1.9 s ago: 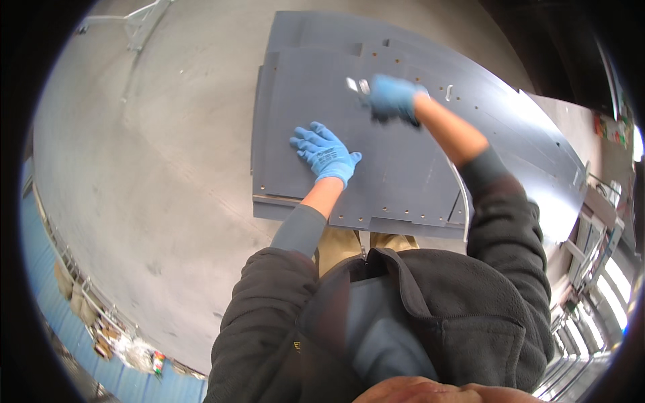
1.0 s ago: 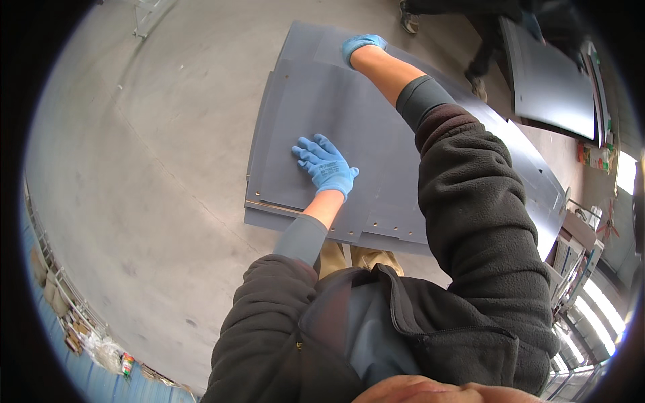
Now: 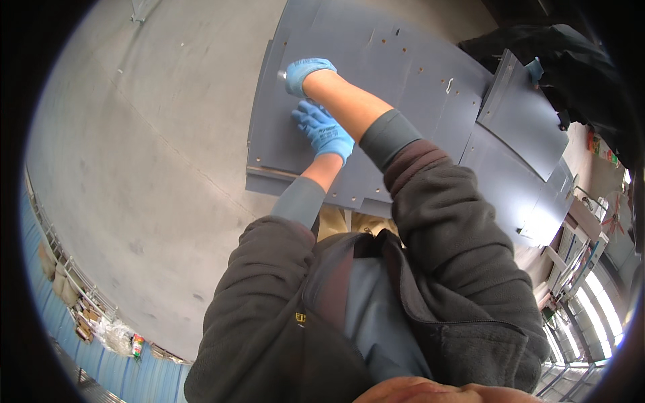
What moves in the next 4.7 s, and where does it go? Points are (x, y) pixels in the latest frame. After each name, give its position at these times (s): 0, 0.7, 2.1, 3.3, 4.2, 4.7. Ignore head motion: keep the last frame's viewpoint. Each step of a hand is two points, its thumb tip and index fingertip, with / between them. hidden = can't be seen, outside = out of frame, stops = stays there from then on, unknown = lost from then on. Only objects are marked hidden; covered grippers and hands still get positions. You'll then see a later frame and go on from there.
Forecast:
air blow gun with hose: (286, 76) (366, 132) (502, 144) (500, 107) (495, 169) (511, 188)
left hand: (348, 135)/(316, 101) (357, 131)/(318, 96) (451, 173)/(468, 138) (453, 176)/(463, 137) (453, 177)/(463, 137) (448, 173)/(460, 133)
right hand: (293, 86)/(301, 87) (370, 144)/(357, 134) (505, 147)/(498, 147) (500, 116)/(496, 120) (497, 176)/(489, 170) (512, 192)/(508, 190)

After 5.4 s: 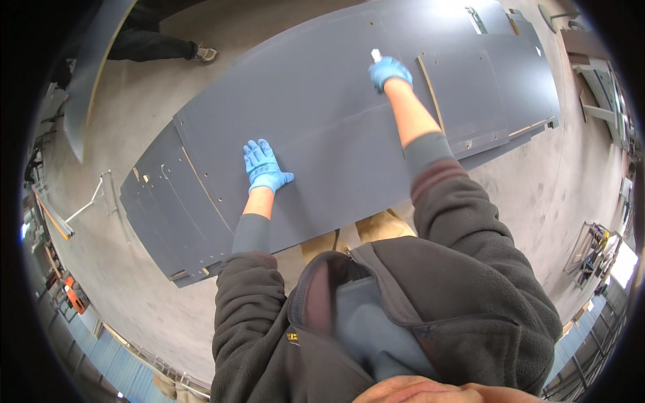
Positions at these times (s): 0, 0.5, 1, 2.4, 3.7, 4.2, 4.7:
air blow gun with hose: (378, 59) (362, 59) (462, 126) (465, 136) (476, 93) (479, 101) (470, 116)
long gray panel: (96, 65) (96, 65) (96, 65) (96, 65) (272, 199) stops
left hand: (291, 175)/(260, 140) (290, 177)/(259, 140) (285, 178)/(256, 141) (392, 199)/(360, 208) (370, 187)/(360, 209) (450, 134)/(418, 128) (433, 121)/(426, 95)
right hand: (374, 64)/(375, 70) (364, 68)/(367, 71) (459, 131)/(460, 136) (469, 144)/(469, 146) (474, 101)/(483, 96) (479, 107)/(483, 103) (477, 121)/(477, 125)

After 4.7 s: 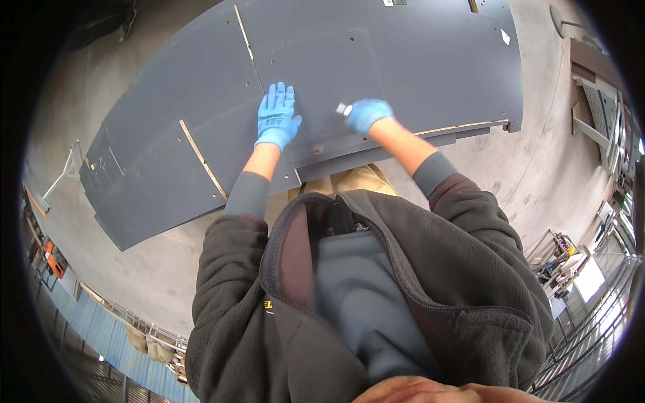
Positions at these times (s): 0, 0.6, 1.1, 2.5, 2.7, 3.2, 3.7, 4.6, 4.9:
air blow gun with hose: (347, 111) (341, 162) (323, 92) (216, 174) (211, 217) (228, 189) (158, 158) (150, 192) (136, 186)
long gray panel: (153, 189) (153, 189) (153, 189) (153, 189) (153, 189) (153, 189) (137, 211) (135, 212) (125, 216)
left hand: (297, 117)/(290, 88) (298, 125)/(290, 88) (296, 127)/(274, 96) (190, 202)/(169, 204) (186, 210)/(165, 209) (187, 210)/(166, 207) (153, 228)/(156, 233) (151, 226)/(155, 227) (142, 230)/(145, 230)
right hand: (352, 118)/(357, 121) (345, 165)/(350, 165) (334, 102)/(334, 96) (228, 188)/(227, 177) (221, 228)/(212, 215) (226, 200)/(232, 186) (157, 169)/(165, 160) (155, 199)/(159, 199) (140, 195)/(141, 184)

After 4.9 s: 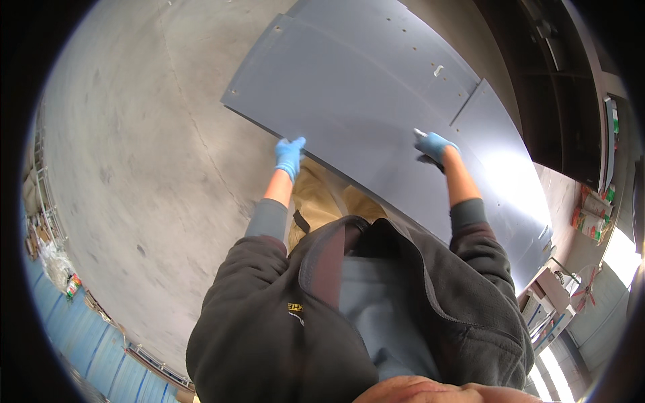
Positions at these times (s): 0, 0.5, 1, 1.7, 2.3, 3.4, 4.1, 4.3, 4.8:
air blow gun with hose: (422, 138) (285, 56) (253, 119) (332, 86) (442, 266) hidden (504, 286) (521, 284) (479, 284)
long gray panel: (363, 116) (326, 104) (326, 105) (331, 105) (345, 111) (370, 131) (425, 160) stops
left hand: (303, 136)/(297, 139) (312, 147)/(308, 153) (314, 148)/(308, 154) (282, 147)/(284, 147) (278, 136)/(280, 141) (297, 128)/(302, 133) (388, 186)/(380, 187) (422, 202)/(413, 199) (514, 204)/(498, 192)
right hand: (420, 152)/(416, 139) (280, 65)/(295, 74) (261, 114)/(276, 112) (320, 95)/(332, 104) (438, 262)/(439, 267) (460, 248)/(462, 246) (505, 280)/(502, 280) (524, 278)/(521, 275) (480, 279)/(477, 277)

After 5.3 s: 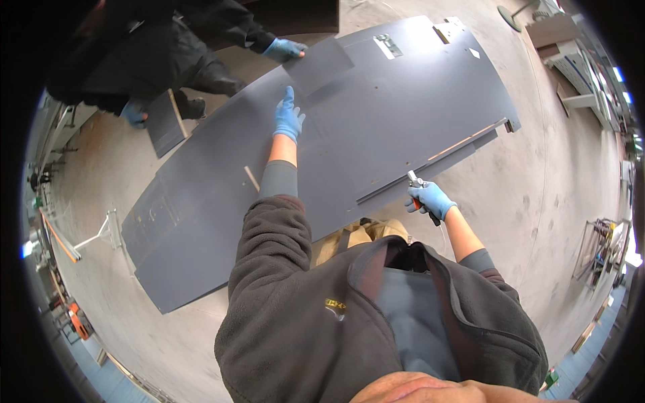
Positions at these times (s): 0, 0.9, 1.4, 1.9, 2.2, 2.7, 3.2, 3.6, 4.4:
air blow gun with hose: (417, 190) (449, 135) (442, 113) (454, 99) stops
small gray rectangular panel: (319, 65) (320, 80) (341, 79) (428, 18) (434, 11) (407, 59) (426, 76) stops
small gray rectangular panel: (165, 123) (165, 123) (165, 123) (165, 123) (165, 123) (165, 123) (165, 123) (406, 43) (417, 40)
left hand: (291, 87)/(288, 97) (321, 91)/(297, 70) (340, 83)/(321, 69) (423, 18)/(407, 16) (429, 5)/(418, 8) (396, 62)/(384, 68) (407, 41)/(389, 28) (409, 27)/(397, 29) (406, 30)/(390, 20)
right hand: (410, 188)/(409, 192) (444, 136)/(442, 140) (439, 112)/(435, 116) (453, 96)/(449, 101) stops

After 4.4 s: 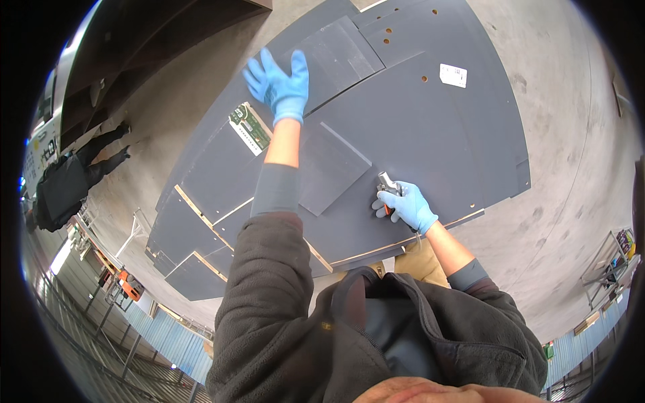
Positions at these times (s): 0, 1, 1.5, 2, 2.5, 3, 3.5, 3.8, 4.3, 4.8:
air blow gun with hose: (387, 187) (387, 186) (384, 92) (364, 52) (419, 159) (459, 177) (485, 207) (492, 223) (490, 215) (513, 182)
small gray rectangular panel: (329, 167) (329, 167) (329, 167) (329, 167) (321, 166) (346, 188) (429, 186) (500, 163) stops
left hand: (302, 52)/(266, 45) (351, 57)/(333, 27) (332, 104)/(297, 65) (328, 108)/(301, 63) (348, 175)/(297, 131) (365, 199)/(334, 152) (421, 204)/(460, 163) (471, 165)/(517, 173) (477, 176)/(505, 173) (477, 172)/(491, 141)
right hand: (381, 193)/(380, 197) (380, 189)/(379, 193) (378, 96)/(388, 104) (351, 83)/(362, 83) (410, 165)/(417, 179) (448, 182)/(445, 183) (479, 209)/(472, 206) (487, 219)/(481, 219) (485, 212)/(477, 214) (505, 178)/(496, 178)

